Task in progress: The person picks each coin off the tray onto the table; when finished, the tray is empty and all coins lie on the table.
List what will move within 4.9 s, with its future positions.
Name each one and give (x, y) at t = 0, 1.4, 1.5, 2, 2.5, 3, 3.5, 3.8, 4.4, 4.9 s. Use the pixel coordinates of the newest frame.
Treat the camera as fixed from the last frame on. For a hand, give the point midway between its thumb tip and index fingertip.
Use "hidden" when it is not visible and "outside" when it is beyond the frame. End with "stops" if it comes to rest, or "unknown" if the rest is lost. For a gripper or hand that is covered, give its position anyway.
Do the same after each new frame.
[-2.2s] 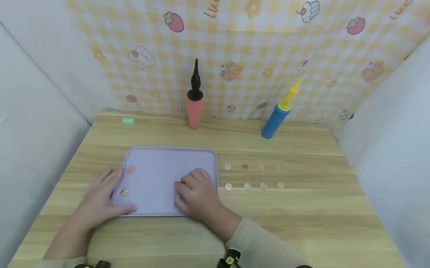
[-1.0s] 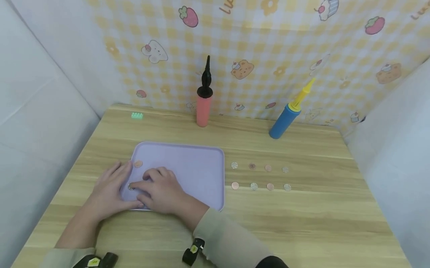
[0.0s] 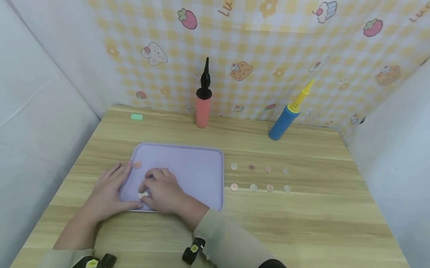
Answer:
silver coin: (143, 195) (140, 185) (142, 183) (149, 176) (150, 178) (158, 178) (178, 182) (199, 175) (243, 170) (278, 168)
right hand: (136, 197) (135, 185) (137, 181) (144, 175) (142, 180) (151, 181) (171, 186) (192, 178) (237, 173) (274, 170)

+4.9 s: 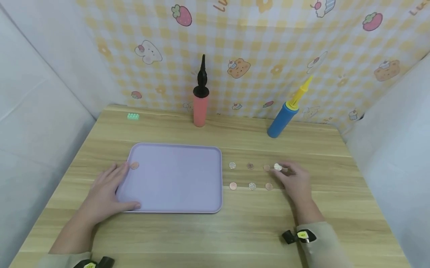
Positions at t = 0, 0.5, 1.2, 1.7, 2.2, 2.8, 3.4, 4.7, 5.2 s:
silver coin: (277, 167) (299, 168) (297, 169) hidden hidden (299, 170) stops
right hand: (273, 169) (295, 169) (296, 170) (296, 169) (290, 163) (235, 162) (186, 167) (127, 167) (127, 175)

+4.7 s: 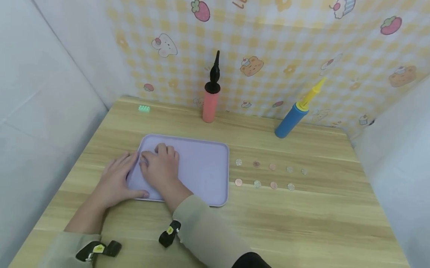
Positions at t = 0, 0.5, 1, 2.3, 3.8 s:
copper coin: (143, 159) (145, 164) (147, 165) (218, 174) (307, 186)
right hand: (138, 158) (137, 165) (140, 164) (212, 174) (303, 189)

